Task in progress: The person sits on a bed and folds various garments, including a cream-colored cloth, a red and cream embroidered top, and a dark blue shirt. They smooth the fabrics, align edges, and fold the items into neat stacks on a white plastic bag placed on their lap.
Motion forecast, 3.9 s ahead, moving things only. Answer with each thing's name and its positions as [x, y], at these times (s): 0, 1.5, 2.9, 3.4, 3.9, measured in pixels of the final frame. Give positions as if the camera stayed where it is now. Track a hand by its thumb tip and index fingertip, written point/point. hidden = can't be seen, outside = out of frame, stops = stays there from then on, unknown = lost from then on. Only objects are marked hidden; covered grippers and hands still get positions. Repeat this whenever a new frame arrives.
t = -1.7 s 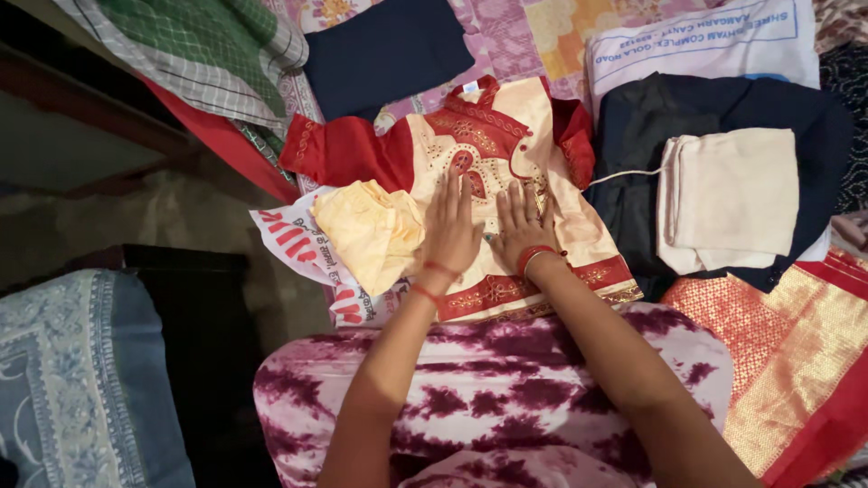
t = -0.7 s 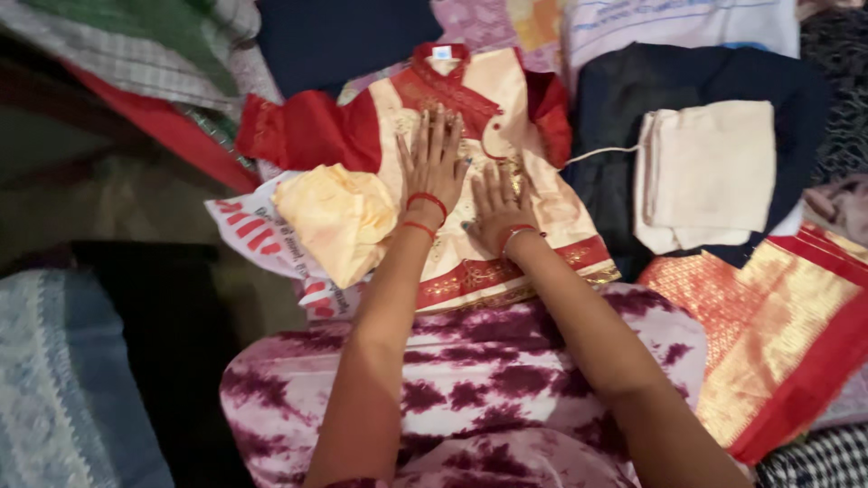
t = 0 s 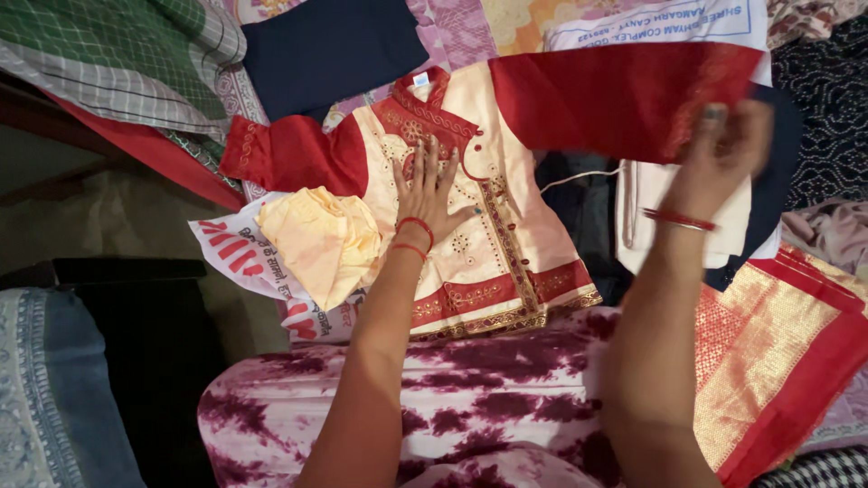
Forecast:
red and cream embroidered top: [464, 197] [444, 205] hidden hidden [433, 74]
left hand: [475, 212]/[454, 149] [407, 120]/[403, 105] unknown
right hand: [711, 104]/[718, 106] [468, 234]/[463, 207] unknown

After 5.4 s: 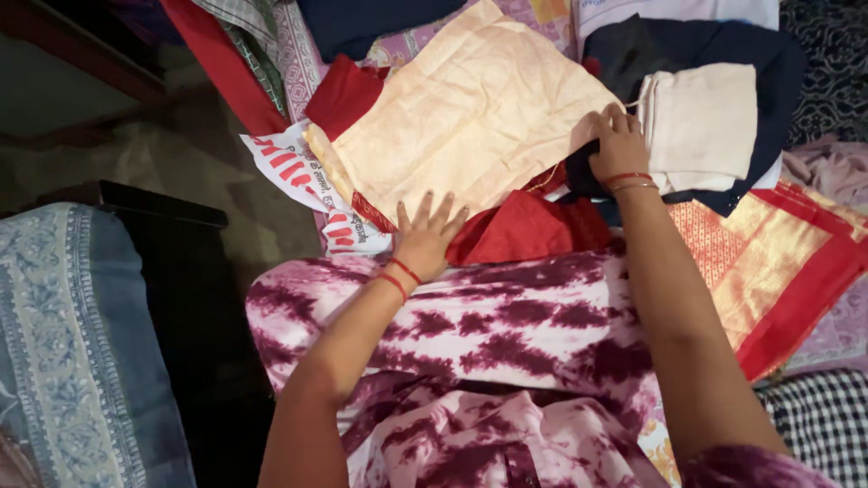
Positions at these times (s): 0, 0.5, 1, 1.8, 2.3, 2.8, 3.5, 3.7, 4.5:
red and cream embroidered top: [468, 125] [449, 121] [433, 122] [436, 121] [437, 122] [430, 116] [436, 99] [441, 91] [457, 99]
left hand: [442, 251]/[463, 208] [413, 216]/[422, 198] [386, 205]/[392, 201] [395, 190]/[383, 174] [453, 235]/[447, 209] [445, 236]/[436, 183] [427, 184]/[413, 159] [410, 162]/[392, 143] [407, 167]/[414, 158]
right hand: [599, 149]/[591, 118] [595, 113]/[581, 87] [558, 72]/[561, 63] [506, 189]/[512, 171] [494, 170]/[482, 112] [482, 94]/[476, 69] [431, 162]/[440, 108] [431, 168]/[435, 118] [438, 175]/[438, 140]

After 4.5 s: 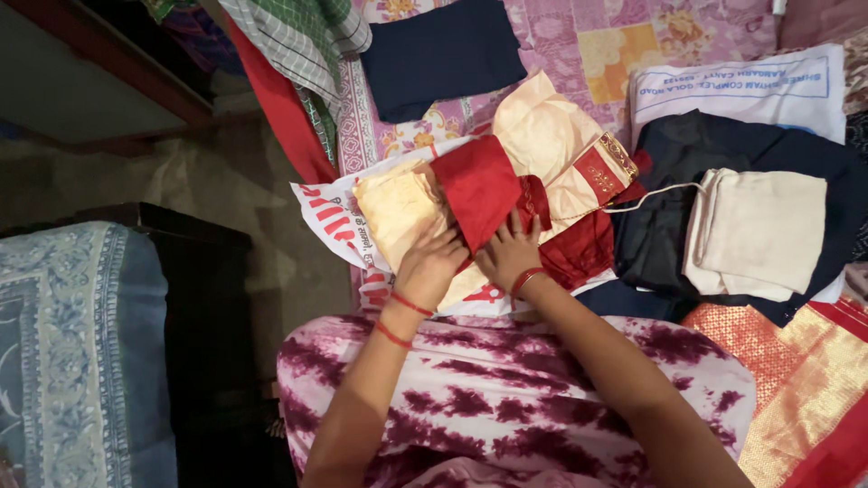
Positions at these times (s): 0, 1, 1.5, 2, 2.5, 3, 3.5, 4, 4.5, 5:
red and cream embroidered top: [515, 190] [510, 191] [509, 201] [513, 216] [510, 215] [504, 214] [501, 218] [507, 222] stops
left hand: [456, 257]/[465, 248] [448, 262]/[458, 260] [469, 267]/[491, 239] [461, 265]/[472, 259] [442, 241]/[441, 223] [440, 252]/[437, 222] [476, 271]/[472, 219] [467, 282]/[472, 225] [472, 284]/[480, 226] [468, 270]/[470, 222]
right hand: [479, 255]/[485, 219] [549, 109]/[574, 88] [530, 153]/[543, 136] [535, 297]/[522, 236] [498, 273]/[498, 269] [528, 184]/[533, 171] [503, 197]/[529, 166] [579, 126]/[600, 114] [554, 158]/[560, 126] [534, 192]/[551, 152]

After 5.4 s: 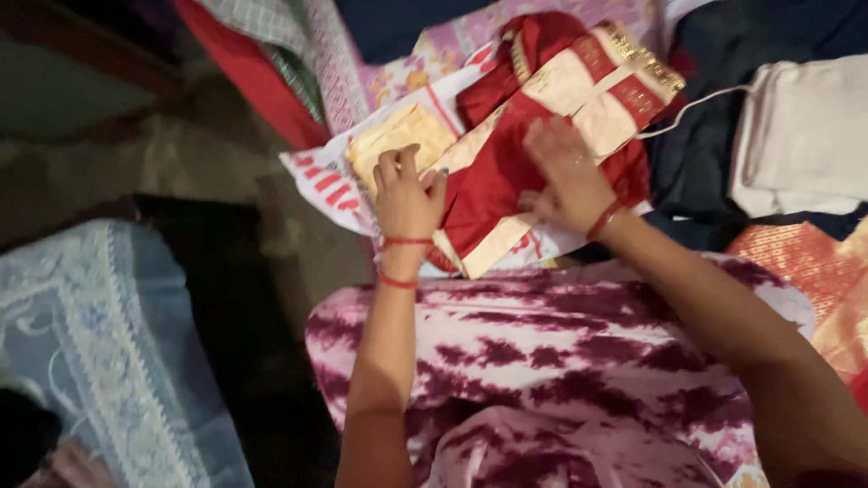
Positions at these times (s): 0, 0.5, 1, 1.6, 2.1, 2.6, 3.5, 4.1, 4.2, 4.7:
red and cream embroidered top: [526, 149] [525, 144] [539, 118] [539, 119] [536, 127] [523, 153] [578, 188] [551, 196] [550, 196] [677, 107]
left hand: [443, 182]/[421, 149] [412, 175]/[408, 135] [537, 187]/[520, 128] [507, 165]/[487, 128] [492, 151]/[481, 142] [505, 192]/[504, 185] [524, 308]/[520, 240] [503, 227]/[488, 186] [502, 224]/[488, 188] [433, 186]/[422, 162]
right hand: [532, 194]/[534, 133] [498, 225]/[488, 174] [570, 149]/[540, 141] [574, 149]/[592, 132] [588, 170]/[578, 167] [606, 159]/[587, 153] [629, 197]/[619, 140] [603, 203]/[593, 159] [601, 207]/[590, 159] [698, 129]/[719, 93]

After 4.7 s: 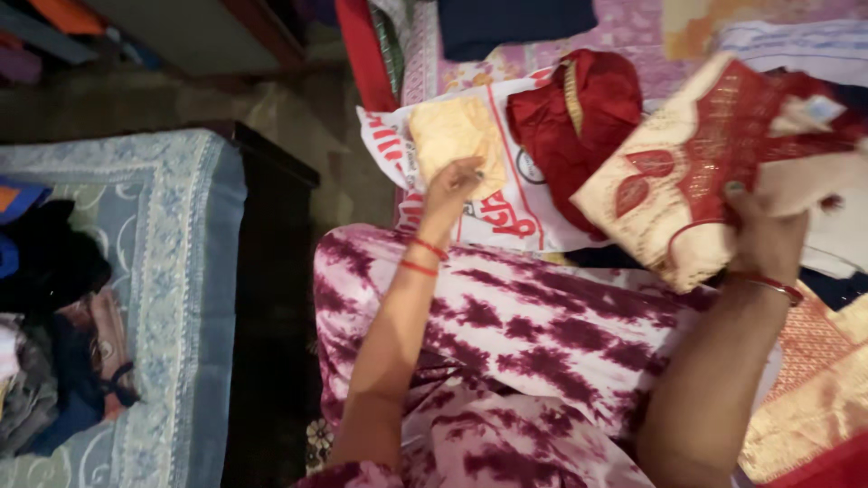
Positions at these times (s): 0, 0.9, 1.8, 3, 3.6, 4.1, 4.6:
red and cream embroidered top: [712, 169] [548, 165] [465, 219] [475, 204] stops
folded pale yellow cloth: [454, 140] [365, 99] [457, 145] stops
red pants with gold trim: [576, 122] [576, 122] [576, 122] hidden hidden [639, 133] [583, 192]
left hand: [479, 182]/[476, 160] [337, 121]/[332, 93] [439, 160]/[412, 114] [507, 197]/[486, 149] [513, 199]/[554, 172] [491, 140]/[475, 121] [481, 192]/[477, 172]
right hand: [726, 189]/[752, 166] [559, 161]/[561, 129] [502, 181]/[509, 157] unknown

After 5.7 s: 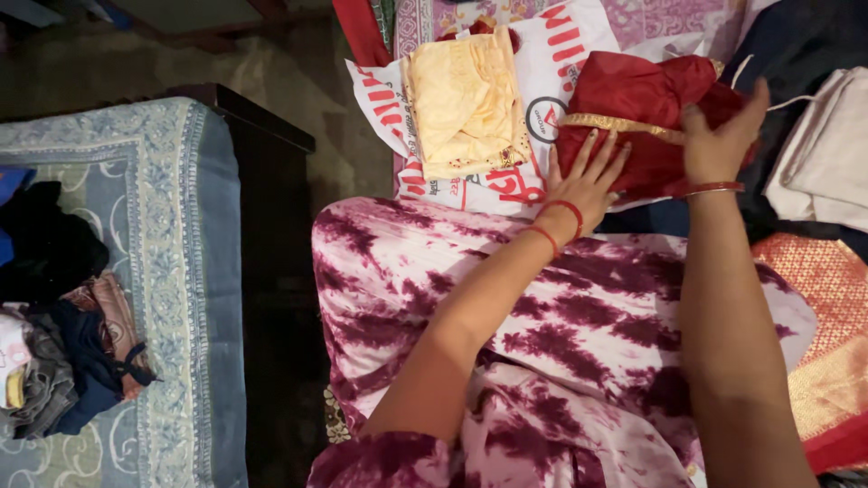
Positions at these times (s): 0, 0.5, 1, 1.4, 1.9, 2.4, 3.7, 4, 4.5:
red and cream embroidered top: [488, 160] [488, 160] [488, 160] [488, 160] [488, 160] [488, 160] [488, 160] [488, 160] [516, 155]
folded pale yellow cloth: [464, 102] [464, 102] [464, 102] [464, 102] [451, 76] [399, 61] [480, 90] [475, 96] [463, 75]
red pants with gold trim: [644, 122] [653, 124] [671, 126] [687, 129] [679, 128] [555, 19] [528, 138] [528, 138] [515, 116]
left hand: [615, 197]/[626, 147] [599, 188]/[594, 146] [597, 165]/[599, 138] [582, 152]/[571, 118] [457, 121]/[436, 75] [402, 99]/[381, 83] [507, 116]/[494, 61] [504, 122]/[491, 74] [507, 164]/[488, 81]
right hand: [687, 108]/[751, 78] [584, 150]/[611, 117] [596, 143]/[641, 99] [683, 133]/[695, 123] [650, 161]/[666, 119] [588, 88]/[571, 38] [530, 197]/[527, 176] [584, 155]/[554, 158] [580, 115]/[511, 115]

